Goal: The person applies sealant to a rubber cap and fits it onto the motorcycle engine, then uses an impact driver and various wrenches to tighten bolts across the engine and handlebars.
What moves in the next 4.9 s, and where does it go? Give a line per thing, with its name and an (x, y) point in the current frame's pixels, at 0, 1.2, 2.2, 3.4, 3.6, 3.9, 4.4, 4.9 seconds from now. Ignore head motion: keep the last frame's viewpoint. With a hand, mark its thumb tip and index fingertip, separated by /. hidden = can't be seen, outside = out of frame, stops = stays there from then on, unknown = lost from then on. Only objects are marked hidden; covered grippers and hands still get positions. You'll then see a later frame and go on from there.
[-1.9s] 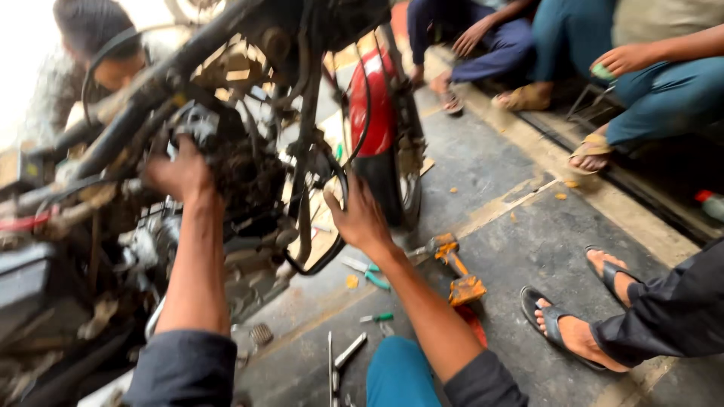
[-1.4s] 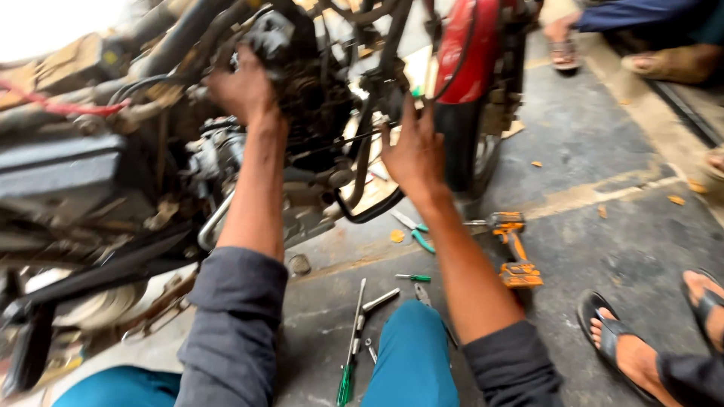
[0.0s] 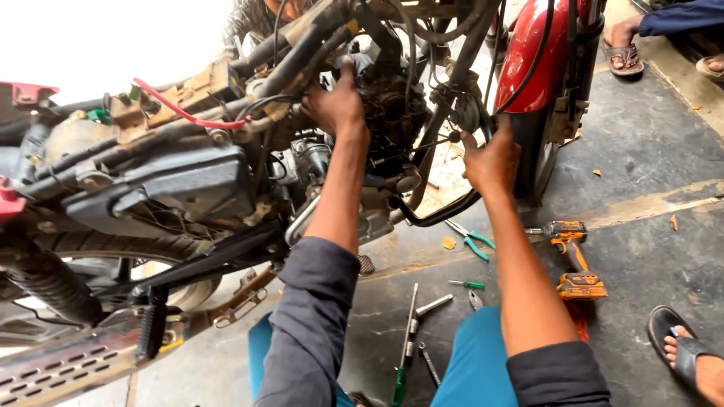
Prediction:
left hand: (347, 57)/(318, 66) (320, 53)/(302, 54) (321, 58)/(298, 63) (321, 78)/(308, 77) (332, 69)/(308, 76) (334, 68)/(305, 76) (330, 71)/(321, 74) (328, 66)/(316, 85)
right hand: (460, 132)/(493, 114) (444, 123)/(472, 114) (440, 123)/(462, 118) (444, 132)/(462, 127) stops

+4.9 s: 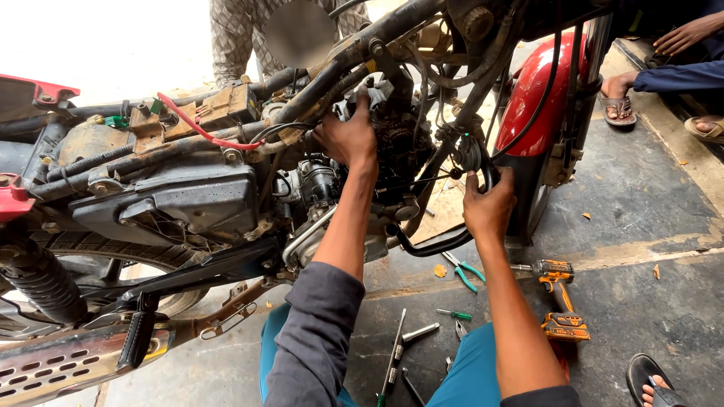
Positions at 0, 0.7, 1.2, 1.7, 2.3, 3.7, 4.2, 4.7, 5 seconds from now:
orange and black impact driver: (559, 298) (559, 298) (559, 298) (559, 298) (559, 298) (559, 298) (559, 298) (586, 356) (605, 380)
left hand: (362, 96)/(346, 112) (361, 98)/(347, 101) (364, 96)/(349, 106) (359, 97)/(348, 106) (363, 90)/(360, 104) (327, 335)/(334, 321) unknown
right hand: (470, 172)/(490, 168) (468, 174)/(486, 170) (464, 172)/(483, 166) (464, 175)/(485, 171) (466, 172)/(489, 165) (577, 406)/(568, 403) (575, 382)/(579, 381) (571, 363)/(572, 359) (595, 385)/(603, 381)

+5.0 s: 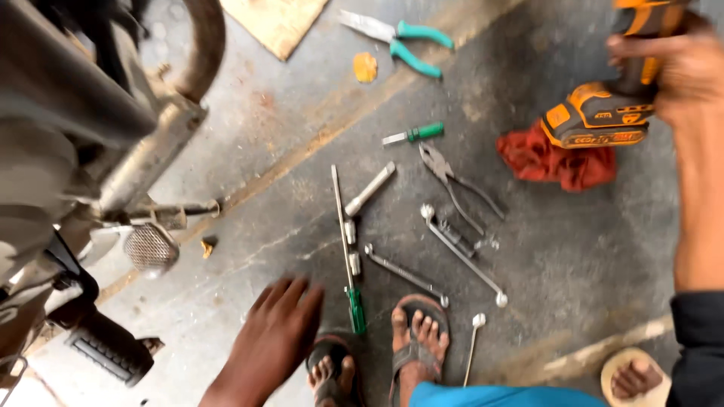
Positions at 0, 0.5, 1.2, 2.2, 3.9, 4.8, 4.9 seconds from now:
orange and black impact driver: (631, 74) (690, 266) outside outside hidden hidden hidden
silver ring spanner: (473, 348) (473, 348) (479, 331) (460, 325) outside hidden hidden
silver ring spanner: (405, 276) (418, 254) (416, 282) (416, 282) hidden hidden hidden
left hand: (314, 311)/(319, 288) (414, 262)/(422, 246) (481, 361)/(474, 362) (453, 295)/(455, 295) outside unknown
right hand: (613, 61)/(630, 43) (682, 252)/(707, 214) (654, 305)/(683, 264) outside unknown

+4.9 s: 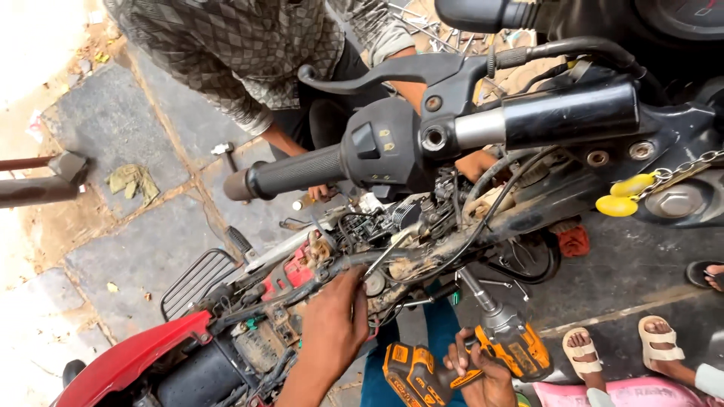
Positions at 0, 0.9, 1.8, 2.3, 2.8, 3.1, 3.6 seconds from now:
orange and black impact driver: (475, 362) (466, 365) (461, 364) (472, 361) (467, 360) stops
silver ring spanner: (388, 252) (413, 240) (422, 233) stops
left hand: (362, 291)/(365, 268) (395, 285)/(389, 259) (407, 296)/(409, 270) (413, 296)/(422, 260) (408, 295)/(412, 263) (407, 293)/(407, 270) (415, 295)/(420, 253)
right hand: (479, 344)/(462, 330) (475, 344)/(463, 341) (464, 345)/(454, 345) (467, 347)/(465, 347) (466, 344)/(458, 337) (466, 345)/(463, 344) (464, 341)/(454, 328)

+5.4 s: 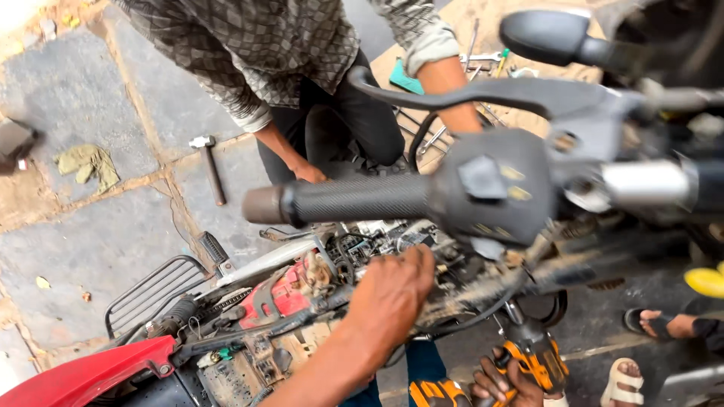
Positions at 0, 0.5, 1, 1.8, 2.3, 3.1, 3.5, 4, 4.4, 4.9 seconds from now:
orange and black impact driver: (515, 367) (511, 357) (508, 348) (473, 356) (481, 345) (488, 350) (487, 351) (483, 353) (504, 342) (493, 354)
left hand: (409, 279)/(414, 254) (419, 291)/(413, 276) (425, 308)/(426, 304) (404, 276)/(420, 241) (391, 271)/(421, 230) (395, 277)/(425, 236) (398, 278)/(424, 237) (397, 286)/(420, 237) (410, 297)/(412, 282) (418, 291)/(421, 283)

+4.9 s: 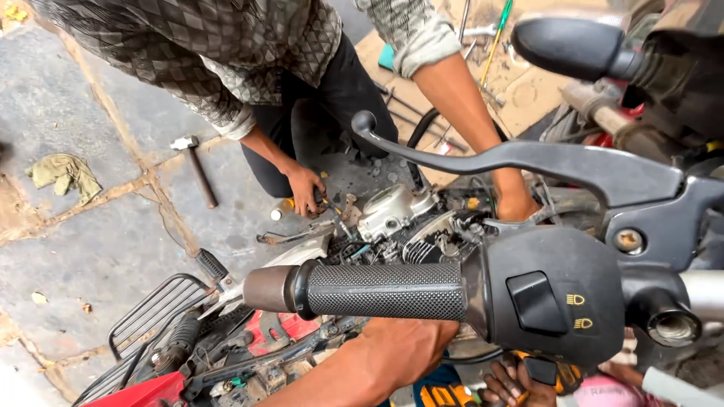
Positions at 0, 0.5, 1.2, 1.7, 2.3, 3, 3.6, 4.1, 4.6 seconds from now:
orange and black impact driver: (515, 379) (497, 375) (504, 398) (505, 376) (505, 360) (493, 380) (493, 380) (493, 380) hidden
silver ring spanner: hidden hidden (353, 244) (449, 385) (418, 340) (420, 326) stops
left hand: (439, 341)/(441, 330) (442, 334)/(444, 315) (382, 381)/(381, 350) outside (464, 358)/(463, 353) (481, 386)/(470, 376) outside outside (457, 406)/(451, 400)
right hand: (525, 366)/(513, 374) (526, 364)/(495, 339) outside/(517, 385) unknown

